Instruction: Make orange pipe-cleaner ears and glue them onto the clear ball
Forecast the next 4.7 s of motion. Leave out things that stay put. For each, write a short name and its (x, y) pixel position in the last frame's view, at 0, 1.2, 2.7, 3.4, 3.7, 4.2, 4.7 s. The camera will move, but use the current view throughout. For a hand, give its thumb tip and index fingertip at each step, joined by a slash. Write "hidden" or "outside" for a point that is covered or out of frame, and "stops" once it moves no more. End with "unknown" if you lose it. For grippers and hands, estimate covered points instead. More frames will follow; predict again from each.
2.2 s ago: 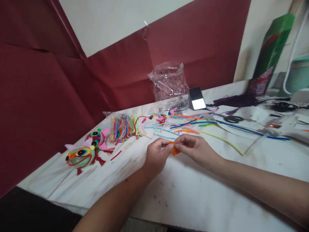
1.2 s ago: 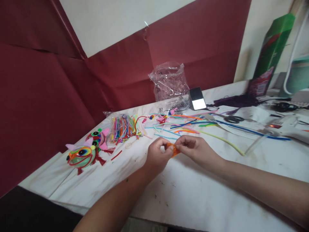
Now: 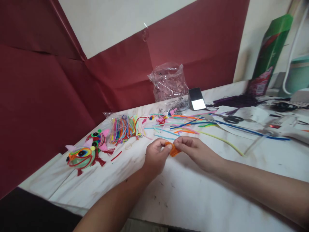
left hand: (171, 146)/(170, 147) (172, 148)/(172, 150) (174, 149)/(172, 151) (172, 150)/(173, 152) (170, 144)/(168, 147) (173, 144)/(174, 147) (167, 140)/(168, 146)
right hand: (175, 142)/(176, 149) (173, 147)/(174, 153) (175, 142)/(177, 147) (174, 144)/(177, 151) (175, 140)/(177, 149) (175, 150)/(176, 154) (173, 146)/(178, 151)

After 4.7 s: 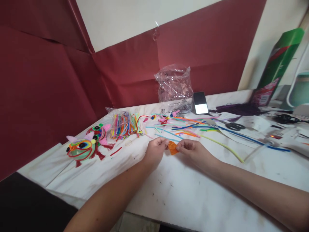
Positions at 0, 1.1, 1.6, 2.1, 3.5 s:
orange triangular pipe-cleaner ear: (172, 148) (176, 156) (177, 149) (173, 149) (182, 150)
left hand: (170, 140)/(170, 145) (176, 149)/(173, 152) (176, 146)/(173, 150) (171, 140)/(169, 146) (159, 133)/(160, 136)
right hand: (175, 146)/(179, 151) (175, 147)/(179, 154) (178, 141)/(182, 149) (173, 153)/(178, 157) (181, 136)/(183, 137)

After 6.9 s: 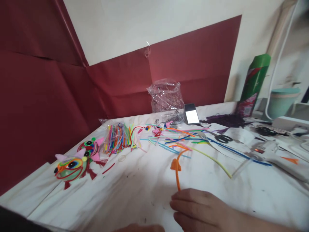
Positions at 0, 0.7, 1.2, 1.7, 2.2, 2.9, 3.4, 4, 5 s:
orange triangular pipe-cleaner ear: (176, 165) (176, 165) (176, 165) (177, 166) (168, 163) (160, 138) stops
long orange pipe cleaner: (177, 173) (223, 184) (259, 194) (244, 191) (237, 192) (232, 187) (177, 184) (201, 196) (197, 197)

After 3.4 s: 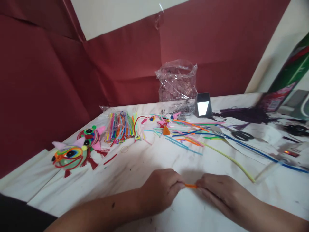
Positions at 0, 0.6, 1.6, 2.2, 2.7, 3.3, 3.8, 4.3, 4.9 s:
long orange pipe cleaner: (191, 186) (224, 205) (218, 206) (209, 197) (200, 141) (200, 151) (202, 159) (211, 154) (190, 129)
left hand: (184, 188)/(186, 183) (170, 168)/(170, 165) (174, 168)/(174, 170) (170, 161)/(169, 165) (172, 167)/(171, 169) (172, 170)/(170, 170) (177, 184)/(172, 181) (166, 158)/(164, 158) (162, 152)/(159, 150)
right hand: (201, 189)/(198, 194) (179, 168)/(183, 177) (177, 172)/(179, 175) (177, 165)/(177, 164) (177, 165)/(177, 169) (181, 174)/(175, 170) (176, 178)/(182, 189) (175, 154)/(176, 160) (163, 130)/(163, 131)

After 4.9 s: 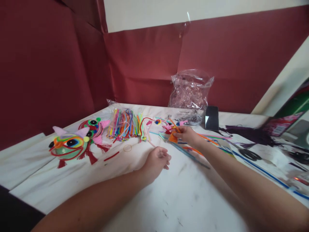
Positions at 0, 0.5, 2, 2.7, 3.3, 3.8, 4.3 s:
orange triangular pipe-cleaner ear: (174, 137) (167, 154) (179, 160) (176, 157) (181, 159) (185, 163) (186, 161)
long orange pipe cleaner: (203, 137) (184, 160) (226, 173) (226, 178) (227, 178) (229, 179) (231, 179)
left hand: (173, 157)/(168, 154) (169, 152)/(167, 154) (182, 169)/(176, 154) (178, 160)/(173, 151) (181, 162)/(177, 153) (182, 165)/(181, 157) (179, 158)/(177, 152)
right hand: (173, 134)/(172, 135) (182, 161)/(181, 162) (180, 170)/(188, 179) (181, 168)/(182, 177) (181, 170)/(186, 178) (182, 170)/(190, 177) (182, 169)/(186, 176)

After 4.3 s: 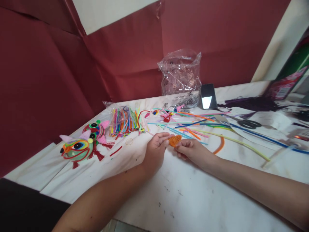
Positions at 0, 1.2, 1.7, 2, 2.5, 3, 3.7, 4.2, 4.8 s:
orange triangular pipe-cleaner ear: (175, 140) (172, 151) (172, 151) (172, 151) (172, 151) (172, 151) (176, 151) (177, 152) (180, 148)
long orange pipe cleaner: (219, 148) (221, 146) (184, 140) (174, 128) (184, 132) (189, 124) (179, 127) (178, 125) (180, 120)
left hand: (170, 140)/(168, 135) (170, 146)/(170, 151) (167, 147)/(167, 150) (164, 140)/(163, 141) (173, 149)/(170, 149) (165, 143)/(163, 146) (174, 154)/(172, 143) (175, 155)/(174, 142) (180, 154)/(175, 148)
right hand: (176, 149)/(179, 154) (179, 149)/(181, 155) (184, 141)/(180, 142) (180, 140)/(180, 145) (178, 140)/(182, 148) (178, 141)/(183, 145) (178, 148)/(180, 149) (178, 148)/(180, 150) (180, 143)/(182, 146)

